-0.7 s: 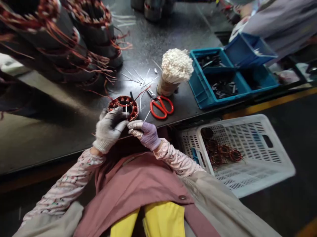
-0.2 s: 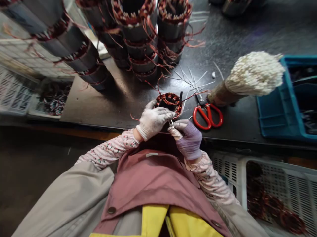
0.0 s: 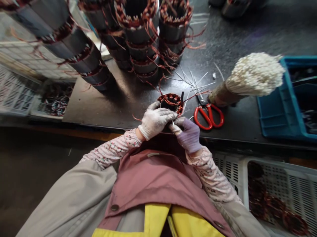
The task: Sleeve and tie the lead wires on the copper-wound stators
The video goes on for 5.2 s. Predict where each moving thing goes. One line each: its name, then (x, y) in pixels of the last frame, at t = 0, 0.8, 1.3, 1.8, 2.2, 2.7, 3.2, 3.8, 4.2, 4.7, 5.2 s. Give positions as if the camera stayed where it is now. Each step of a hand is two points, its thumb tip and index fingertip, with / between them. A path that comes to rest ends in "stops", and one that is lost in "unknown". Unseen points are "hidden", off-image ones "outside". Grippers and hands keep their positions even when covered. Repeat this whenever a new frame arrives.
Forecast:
copper-wound stator: (170, 107) (172, 107) (171, 105) (170, 108) (169, 112) (173, 113) (177, 111) stops
thin white tie: (173, 122) hidden hidden (175, 134) (183, 134) (203, 127) (216, 117) stops
thin white tie: hidden hidden hidden hidden hidden hidden (189, 133) (177, 121) (176, 127) (178, 128) (174, 131)
left hand: (172, 118)/(176, 118) (170, 118)/(174, 118) (169, 122)/(171, 120) (156, 115)/(163, 116) (152, 123)/(163, 120) (164, 123)/(172, 122) (173, 122)/(180, 119) (174, 122)/(180, 108) (177, 123)/(180, 121) (177, 124)/(181, 122) (177, 121)/(181, 119)
right hand: (170, 124)/(171, 126) (167, 119)/(169, 119) (190, 113)/(182, 123) (247, 100)/(269, 87) (257, 93)/(261, 91) unknown

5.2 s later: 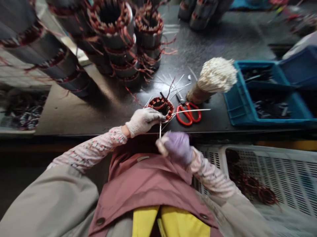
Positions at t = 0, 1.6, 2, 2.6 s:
thin white tie: (160, 130) (186, 126) (196, 110) (193, 106)
left hand: (162, 120)/(166, 118) (146, 122)/(160, 120) (160, 119)/(167, 112) (161, 123)/(165, 114)

